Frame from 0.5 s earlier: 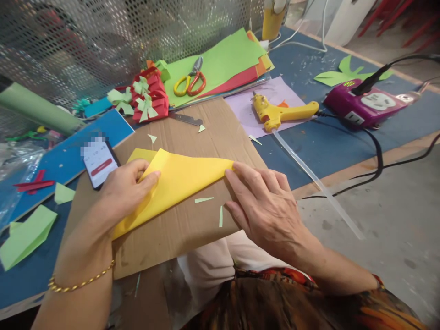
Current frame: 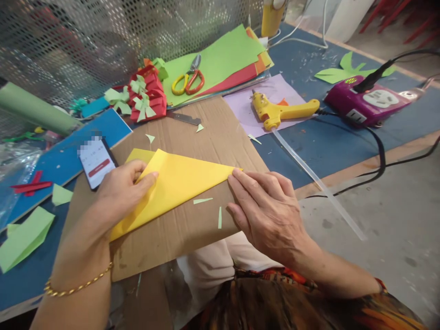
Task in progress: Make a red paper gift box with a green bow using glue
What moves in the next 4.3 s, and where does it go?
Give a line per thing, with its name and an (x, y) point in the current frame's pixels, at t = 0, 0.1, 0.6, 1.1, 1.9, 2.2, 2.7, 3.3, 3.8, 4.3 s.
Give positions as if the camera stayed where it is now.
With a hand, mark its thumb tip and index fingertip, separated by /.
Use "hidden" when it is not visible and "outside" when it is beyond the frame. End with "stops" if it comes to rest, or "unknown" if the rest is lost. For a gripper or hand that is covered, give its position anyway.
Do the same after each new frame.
yellow paper sheet: (170, 183) (171, 183) (171, 185) (168, 189) (168, 187) (167, 187) (164, 186) (156, 185) (153, 187) (158, 187)
right hand: (230, 200)/(228, 178) (231, 199)/(228, 179) (233, 198)/(230, 182) (231, 199)/(228, 184) (232, 199)/(228, 184) (231, 198)/(229, 185) (231, 198)/(229, 185) (236, 189)/(238, 187) (186, 229)/(185, 190) (202, 225)/(216, 190)

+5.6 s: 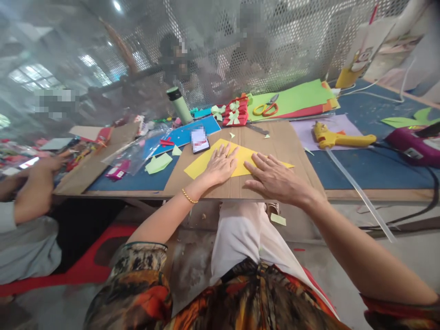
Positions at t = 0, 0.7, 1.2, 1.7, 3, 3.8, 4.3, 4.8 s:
left hand: (235, 159)/(236, 148) (203, 173)/(203, 159) (266, 189)/(249, 168) (221, 197)/(204, 180) (238, 201)/(226, 174) (235, 200)/(228, 175) (234, 195)/(228, 176) (237, 196)/(228, 174)
right hand: (242, 184)/(243, 164) (243, 182)/(244, 164) (248, 183)/(244, 166) (247, 180)/(245, 163) (248, 179)/(247, 160) (241, 181)/(243, 162) (230, 195)/(231, 178) (283, 186)/(294, 188)

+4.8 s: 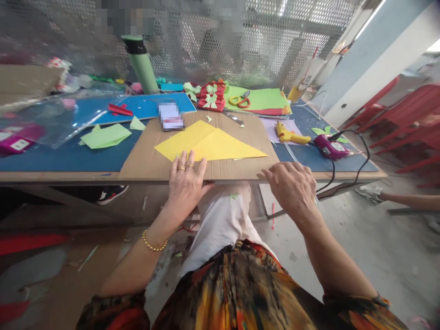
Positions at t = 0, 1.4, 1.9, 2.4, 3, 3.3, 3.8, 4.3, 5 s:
yellow paper sheet: (206, 143) (202, 140) (212, 145) (222, 147) (223, 147) (224, 147) (223, 146) (223, 146) (225, 116)
left hand: (212, 181)/(204, 158) (209, 182)/(202, 155) (198, 183)/(198, 159) (228, 187)/(226, 159) (198, 179)/(195, 155) (199, 181)/(197, 155) (201, 182)/(204, 158) (201, 181)/(204, 157) (205, 178)/(200, 147)
right hand: (258, 169)/(262, 172) (257, 195)/(253, 200) (245, 182)/(246, 165) (225, 189)/(227, 161) (233, 189)/(234, 166) (256, 195)/(259, 176) (230, 189)/(231, 164) (239, 136)/(250, 143) unknown

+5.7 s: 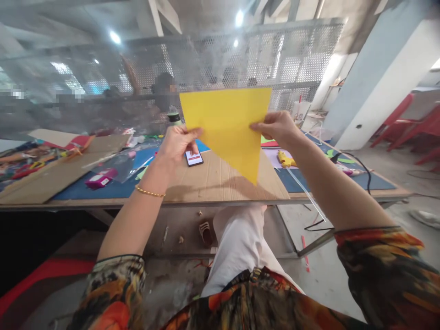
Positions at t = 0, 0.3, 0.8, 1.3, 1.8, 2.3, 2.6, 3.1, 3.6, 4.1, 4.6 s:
yellow paper sheet: (230, 124) (238, 125) (230, 183) (231, 174) stops
left hand: (207, 129)/(202, 132) (207, 137)/(206, 137) (206, 191)/(211, 188) (209, 182)/(206, 185) (207, 181)/(203, 185) (207, 181)/(201, 185) (206, 179)/(206, 171) (205, 179)/(201, 167) (204, 180)/(203, 167) stops
right hand: (245, 126)/(253, 124) (255, 134)/(256, 137) (252, 189)/(244, 186) (245, 176)/(261, 184) (247, 175)/(256, 179) (247, 176)/(249, 171) (248, 176)/(249, 170) stops

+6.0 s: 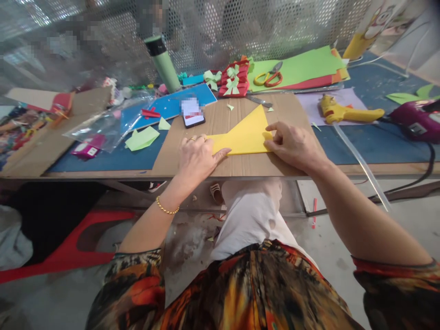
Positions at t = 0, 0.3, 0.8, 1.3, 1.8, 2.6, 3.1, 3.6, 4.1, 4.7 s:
left hand: (226, 150)/(213, 154) (224, 152)/(213, 148) (222, 147)/(223, 150) (228, 153)/(225, 153) (226, 153)/(226, 151) (235, 162)/(238, 147) (233, 163)/(238, 151) (235, 163)/(239, 151) (233, 162)/(237, 152) (252, 169)/(240, 154)
right hand: (267, 143)/(263, 132) (267, 143)/(263, 133) (268, 142)/(265, 131) (270, 140)/(265, 130) (271, 139)/(265, 130) (271, 138)/(264, 132) (276, 131)/(268, 130) (255, 169)/(253, 146) (266, 162)/(261, 144) (269, 133)/(264, 138)

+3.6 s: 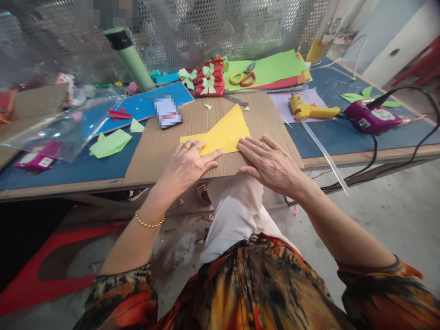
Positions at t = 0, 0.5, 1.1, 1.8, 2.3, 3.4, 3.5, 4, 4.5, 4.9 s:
left hand: (216, 164)/(220, 151) (215, 163)/(218, 152) (233, 168)/(221, 154) (232, 166)/(223, 149) (230, 166)/(232, 148) stops
right hand: (235, 169)/(232, 145) (245, 160)/(240, 143) (246, 132)/(242, 137) (238, 135)/(244, 131) (238, 135)/(243, 133) (241, 168)/(245, 143) (243, 167)/(248, 142) (232, 174)/(235, 147) (233, 131)/(231, 133) (233, 135)/(240, 129)

